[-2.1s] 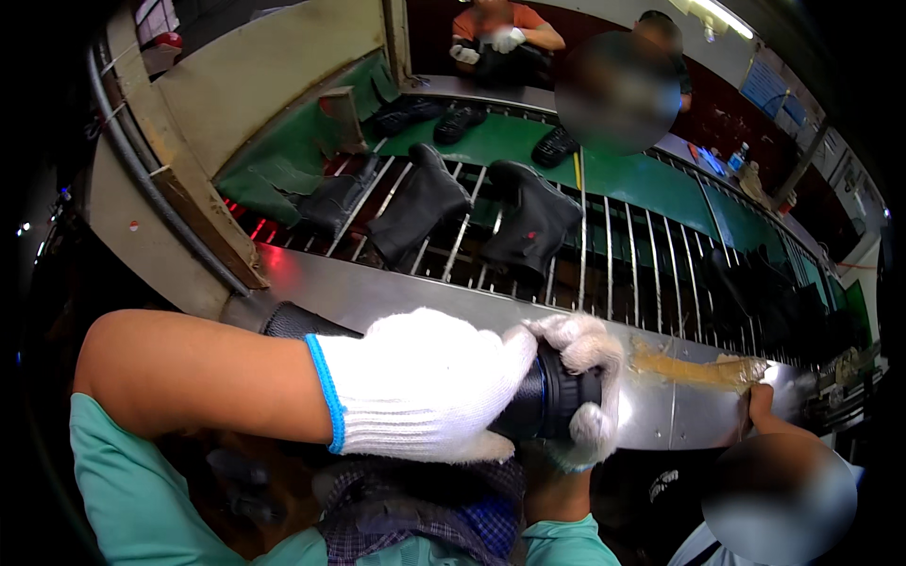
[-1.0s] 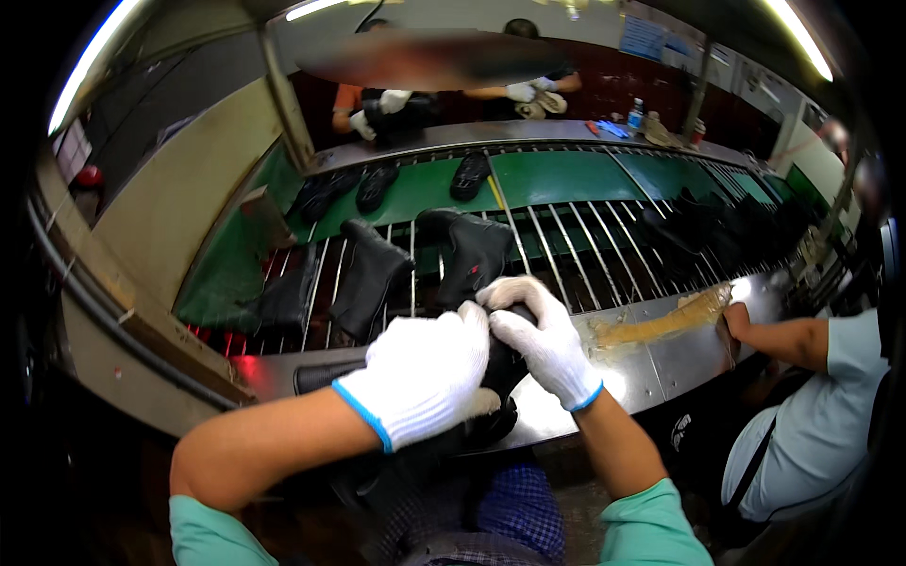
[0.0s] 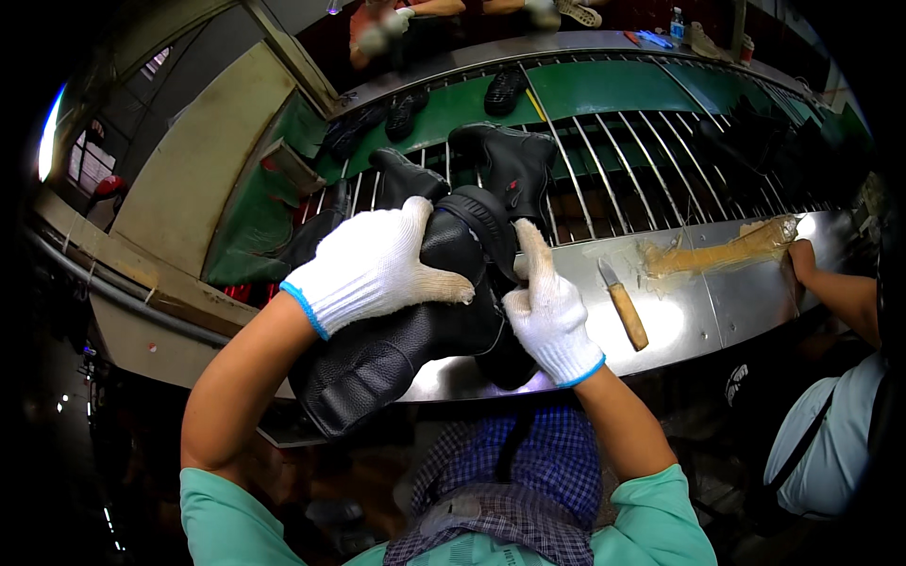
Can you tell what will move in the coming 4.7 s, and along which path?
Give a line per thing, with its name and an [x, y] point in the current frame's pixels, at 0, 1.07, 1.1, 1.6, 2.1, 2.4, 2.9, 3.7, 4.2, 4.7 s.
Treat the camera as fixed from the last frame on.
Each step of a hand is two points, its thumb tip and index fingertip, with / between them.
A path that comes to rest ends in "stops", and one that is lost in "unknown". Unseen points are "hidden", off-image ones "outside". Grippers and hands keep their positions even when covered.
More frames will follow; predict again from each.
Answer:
black leather boot with red logo: [432, 311] [427, 313] [424, 313] [418, 317] [388, 331] [404, 334] [429, 330] [439, 417] [430, 393] [462, 394]
wooden-handled knife: [623, 306] [623, 306] [623, 306] [623, 306] [623, 306] [623, 306] [623, 306] [623, 306] [623, 306] [587, 342]
left hand: [461, 296]/[411, 213] [443, 300]/[407, 211] [442, 301]/[407, 212] [432, 290]/[398, 220] [392, 320]/[357, 255] [403, 369]/[399, 269] [430, 380]/[394, 328] [449, 447]/[454, 430] [462, 446]/[453, 412] [495, 380]/[511, 305]
right hand: [521, 290]/[532, 217] [478, 296]/[491, 251] [474, 299]/[486, 258] [473, 303]/[480, 263] [487, 352]/[503, 288] [462, 316]/[463, 199] [477, 315]/[477, 261] [545, 406]/[537, 362] [516, 379]/[507, 354] [557, 298]/[569, 269]

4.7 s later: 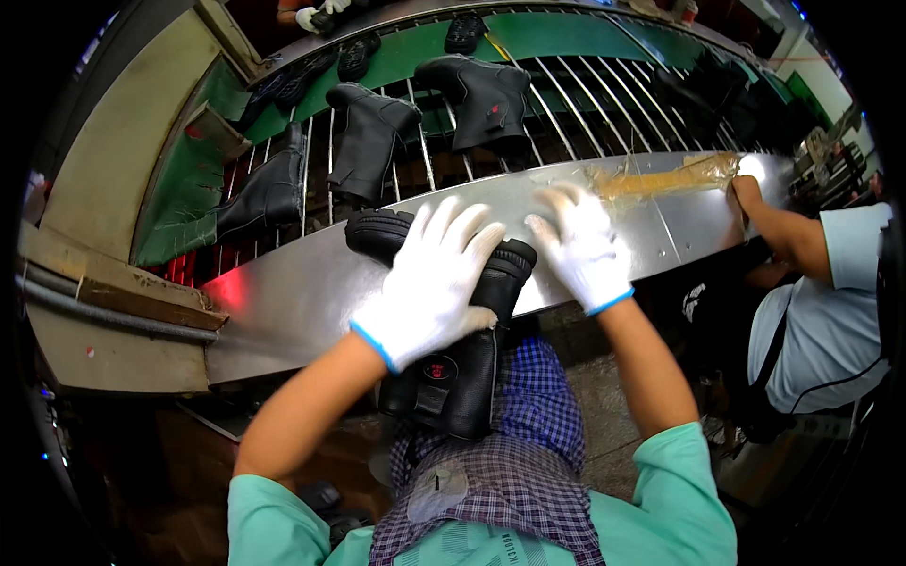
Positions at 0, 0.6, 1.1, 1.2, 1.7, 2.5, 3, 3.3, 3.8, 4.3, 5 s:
black leather boot with red logo: [453, 333] [464, 299] [479, 286] [486, 291] [465, 297] [406, 314] [367, 440] [385, 433] [382, 434] [375, 425] [354, 420]
wooden-handled knife: [573, 262] [529, 320] [485, 275] [525, 226] [476, 227] [575, 230] stops
left hand: [484, 313]/[499, 226] [475, 291]/[454, 205] [462, 298]/[456, 220] [467, 295]/[460, 216] [459, 303]/[457, 222] [338, 299]/[309, 255] [408, 304]/[407, 296] [405, 304]/[406, 291] [390, 302]/[394, 287] [386, 306]/[390, 290] [362, 306]/[375, 290]
right hand: [535, 223]/[545, 194] [520, 298]/[495, 318] [488, 300]/[492, 279] [504, 251]/[506, 207] [452, 265]/[481, 233] [437, 223]/[449, 207] [434, 419]/[451, 358] [458, 402]/[455, 348] [432, 447]/[466, 365] [431, 416]/[453, 357] [418, 393]/[421, 352]

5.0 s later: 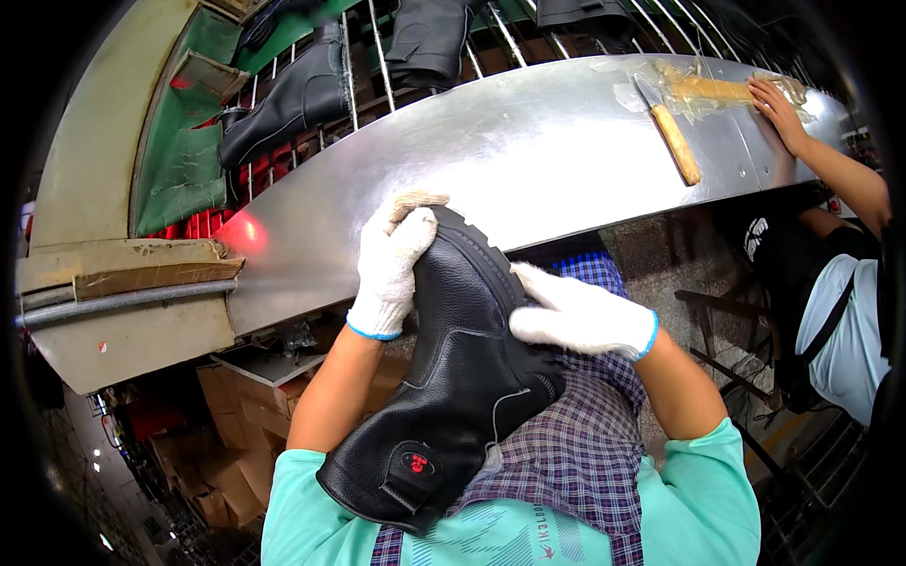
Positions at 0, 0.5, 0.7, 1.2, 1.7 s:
black leather boot with red logo: [453, 375] [436, 392] [446, 370] outside outside
left hand: [428, 216]/[442, 196] [416, 207]/[443, 197] [363, 195]/[372, 175] [364, 225]/[353, 210] [304, 234]/[279, 191]
right hand: [507, 320]/[498, 268] [492, 332]/[463, 296] [507, 305]/[487, 251] outside [477, 97]/[468, 78]

